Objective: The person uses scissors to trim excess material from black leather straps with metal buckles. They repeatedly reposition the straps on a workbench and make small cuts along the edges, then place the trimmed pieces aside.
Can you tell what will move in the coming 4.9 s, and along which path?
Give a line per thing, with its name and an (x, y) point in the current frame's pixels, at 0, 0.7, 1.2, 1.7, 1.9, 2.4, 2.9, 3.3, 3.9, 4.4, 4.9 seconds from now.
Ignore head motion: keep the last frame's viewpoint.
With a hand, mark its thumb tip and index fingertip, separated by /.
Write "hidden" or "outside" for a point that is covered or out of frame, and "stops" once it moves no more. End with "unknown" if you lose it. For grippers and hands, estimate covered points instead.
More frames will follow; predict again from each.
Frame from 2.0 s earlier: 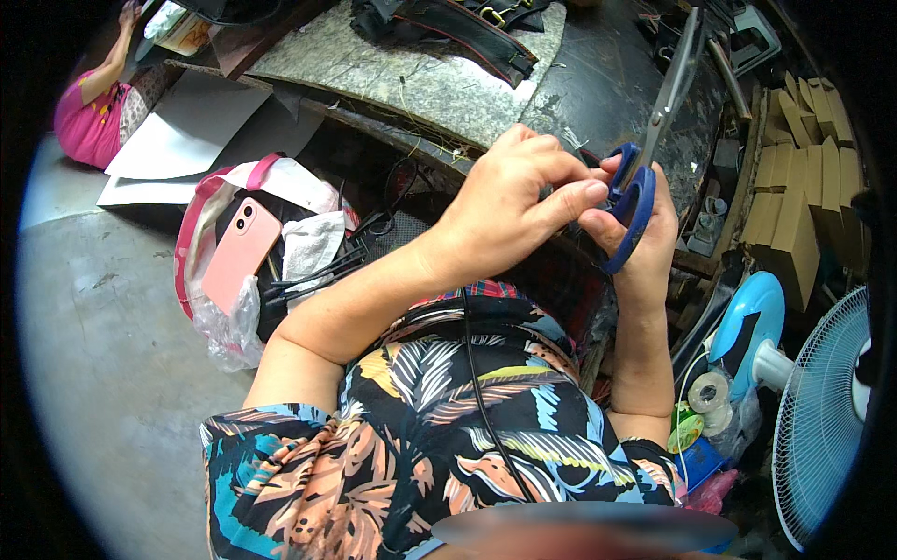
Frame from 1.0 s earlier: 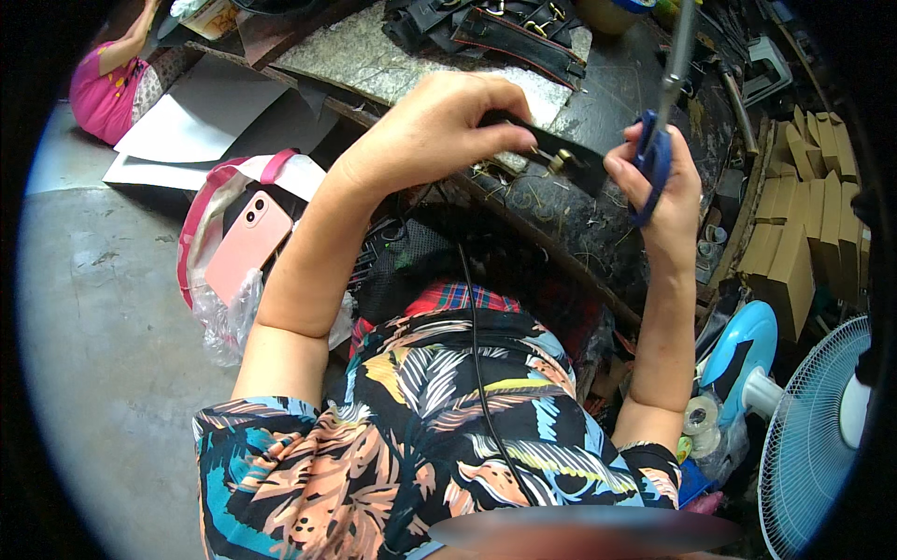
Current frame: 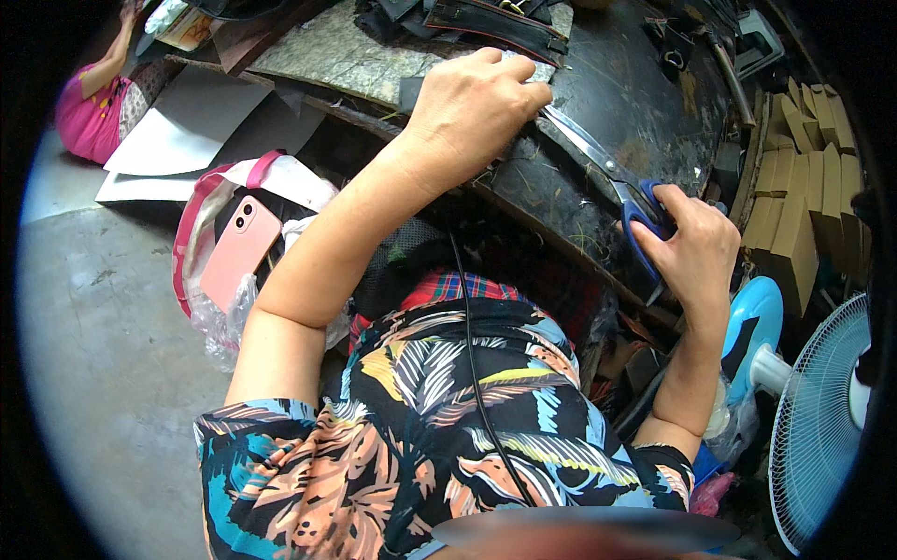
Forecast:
blue-handled scissors: (617, 179) (612, 163) (604, 156) (616, 139) (561, 143) (540, 130) (546, 119) (537, 118) (547, 149) (525, 150) (599, 142)
black leather strap with buckle: (418, 95) (504, 99) (518, 104) (484, 94) (485, 95) (487, 93) (487, 91) (491, 88) (485, 93) (485, 93) (499, 113)
left hand: (527, 104)/(529, 88) (513, 74)/(525, 63) (509, 79)/(526, 63) (399, 63)/(410, 37) (421, 98)/(442, 65) (437, 87)/(431, 78) (423, 84)/(448, 60) (422, 71)/(427, 60) (411, 116)/(399, 93) (386, 114)/(378, 89) (450, 81)/(456, 67)
right hand: (636, 223)/(657, 196) (627, 211)/(653, 187) (622, 200)/(650, 182) (633, 188)/(658, 167) (603, 191)/(621, 156) (588, 177)/(603, 146) (597, 163)/(614, 134) (581, 154)/(602, 126) (584, 197)/(600, 159) (572, 191)/(584, 156) (617, 196)/(637, 167)

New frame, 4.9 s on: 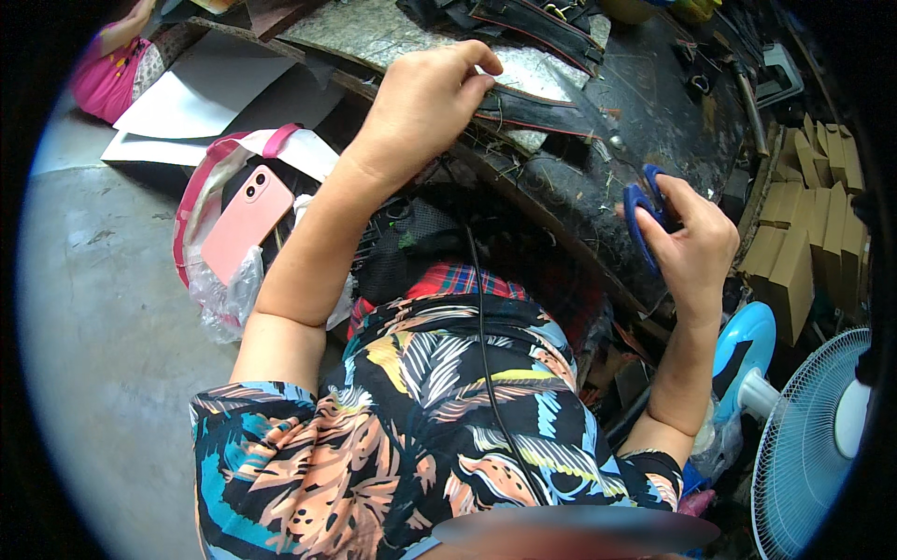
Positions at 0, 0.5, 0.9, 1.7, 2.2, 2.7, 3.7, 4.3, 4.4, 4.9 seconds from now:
blue-handled scissors: (622, 153) (608, 162) (613, 172) (606, 173) (595, 178) (596, 179) (598, 174) (591, 171) stops
black leather strap with buckle: (530, 112) (539, 115) (546, 117) (533, 121) (544, 134) (548, 135) (549, 118) stops
left hand: (487, 74)/(494, 61) (495, 108)/(525, 59) (507, 126)/(519, 110) (496, 115)/(489, 103) (490, 122)/(483, 112) (501, 98)/(509, 89) (481, 94)/(496, 83) (477, 86)/(487, 72) (465, 93)/(472, 80) (490, 85)/(502, 77)
right hand: (634, 207)/(656, 181) (626, 211)/(649, 191) (630, 223)/(653, 209) (626, 225)/(648, 204) (621, 235)/(639, 199) (625, 237)/(641, 199) (626, 225)/(648, 196) (619, 223)/(642, 194) stops

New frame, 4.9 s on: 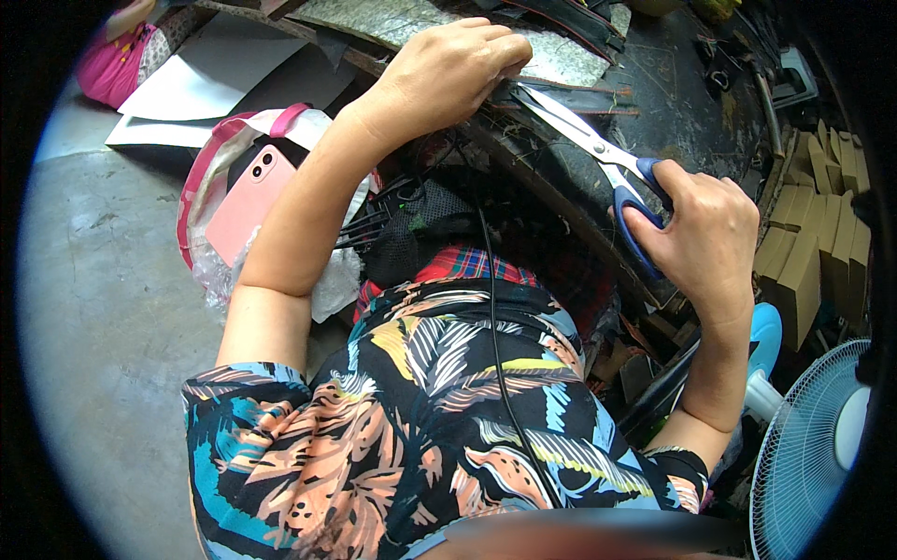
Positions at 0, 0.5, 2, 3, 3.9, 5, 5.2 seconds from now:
blue-handled scissors: (607, 153) (602, 160) (627, 179) (631, 182) (682, 170) (765, 192) (767, 194)
black leather strap with buckle: (563, 99) (563, 104) (475, 40) (472, 43) (553, 70) (636, 41) (636, 41)
left hand: (505, 66)/(518, 58) (512, 52)/(513, 43) (526, 88)/(536, 81) (571, 74)/(562, 64) (546, 90)/(562, 56) (618, 179)/(641, 117) (610, 351)/(656, 301)
right hand: (635, 206)/(659, 182) (633, 215)/(656, 194) (653, 233)/(675, 198) (654, 238)/(677, 209) (681, 191)/(694, 177) (758, 202)/(730, 175) (760, 205)/(732, 178)

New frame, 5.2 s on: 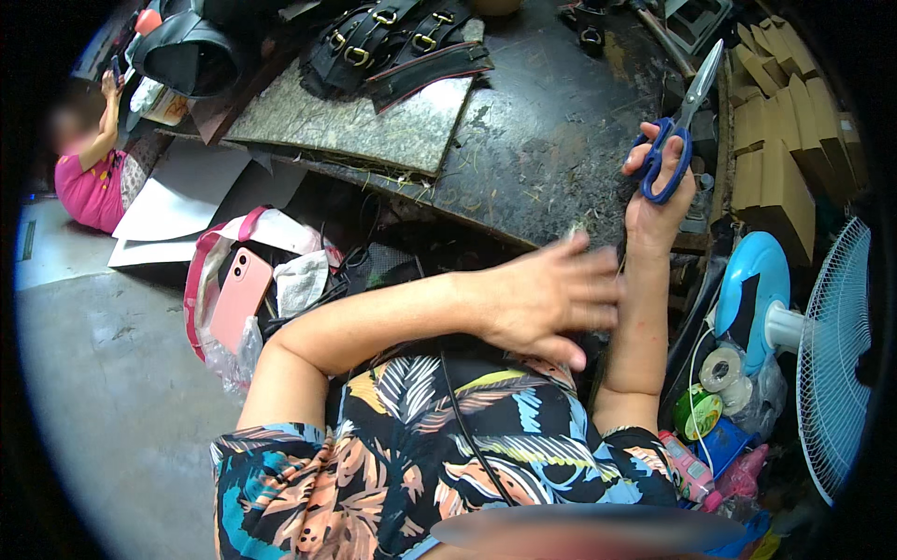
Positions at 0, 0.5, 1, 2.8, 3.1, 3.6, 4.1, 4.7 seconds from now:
blue-handled scissors: (683, 123) (683, 120) (674, 113) (564, 146) (578, 134) (565, 158) (562, 155) (544, 189)
black leather strap with buckle: (590, 39) (590, 39) hidden (499, 98) (457, 66) (417, 92) (412, 102) (427, 115)
left hand: (579, 343)/(613, 280) (513, 162)/(533, 111) (571, 48)/(605, 34) (493, 129)/(486, 117) (432, 76)/(445, 80) (382, 103)/(408, 100) (382, 114)/(409, 111) (397, 115)/(421, 114)
right hand: (678, 138)/(645, 127) (677, 143)/(642, 131) (670, 137)/(630, 126) (591, 149)/(565, 198) (608, 145)/(570, 185) (576, 216)/(600, 182) (577, 210)/(594, 185) (549, 247)/(589, 220)

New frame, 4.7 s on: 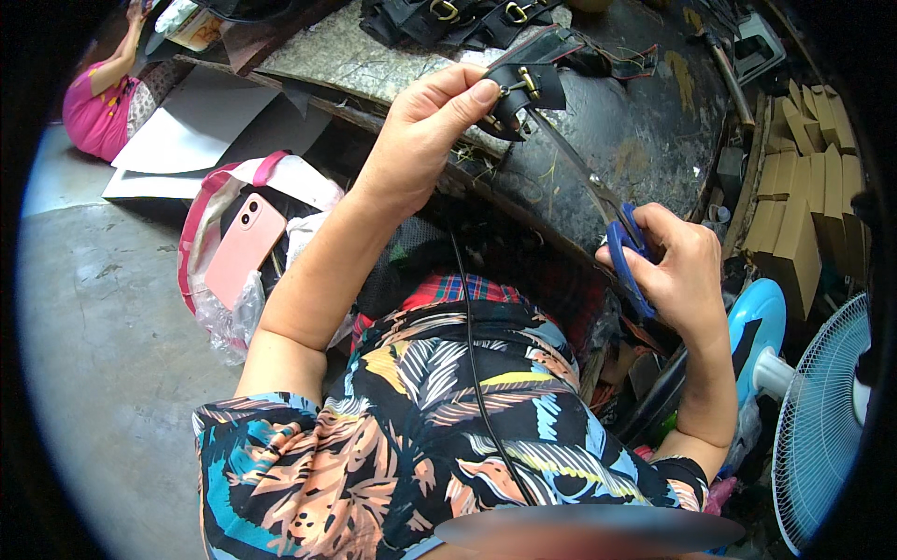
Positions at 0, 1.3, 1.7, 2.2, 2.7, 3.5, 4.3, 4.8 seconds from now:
blue-handled scissors: (603, 196) (628, 167) (625, 181) (623, 197) (619, 205) (605, 205) (574, 160) (552, 153)
black leather strap with buckle: (521, 92) (513, 85) (505, 102) (512, 103) (516, 111) (525, 122) (502, 102) (498, 95)
left hand: (483, 82)/(505, 88) (479, 97)/(501, 98) (499, 125)/(511, 88) (506, 136)/(504, 83) (508, 133)/(501, 84) (509, 140)/(512, 98) (454, 119)/(454, 66) (434, 101)/(453, 77)
right hand: (598, 255)/(637, 236) (632, 221)/(661, 188) (635, 241)/(659, 201) (634, 251)/(662, 212) (633, 254)/(662, 214) (618, 260)/(646, 226) (605, 213)/(626, 181) (587, 199)/(610, 170)

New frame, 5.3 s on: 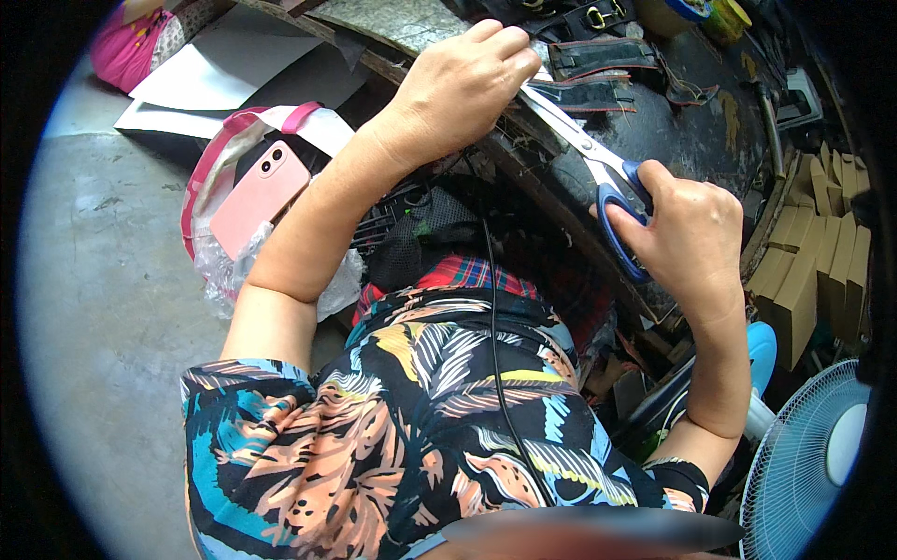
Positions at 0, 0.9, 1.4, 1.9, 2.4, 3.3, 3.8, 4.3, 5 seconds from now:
blue-handled scissors: (593, 151) (605, 161) (603, 168) (602, 167) (603, 169) (610, 174) (604, 177) (687, 192) (646, 178)
black leather strap with buckle: (575, 97) (573, 97) (575, 98) (576, 98) (578, 99) (571, 92) (575, 88) (589, 86) (567, 98)
left hand: (507, 75)/(522, 63) (507, 84)/(502, 68) (493, 93)/(499, 75) (492, 118)/(513, 97) (519, 94)/(516, 79) (527, 90)/(522, 75) (532, 73)/(532, 60) (552, 132)/(593, 104) (564, 94)/(564, 86)
right hand: (613, 207)/(646, 189) (609, 207)/(654, 204) (610, 216)/(651, 207) (607, 214)/(648, 210) (607, 215)/(649, 211) (610, 230)/(653, 214) (616, 234)/(647, 210) (683, 245)/(713, 232) (648, 224)/(679, 212)

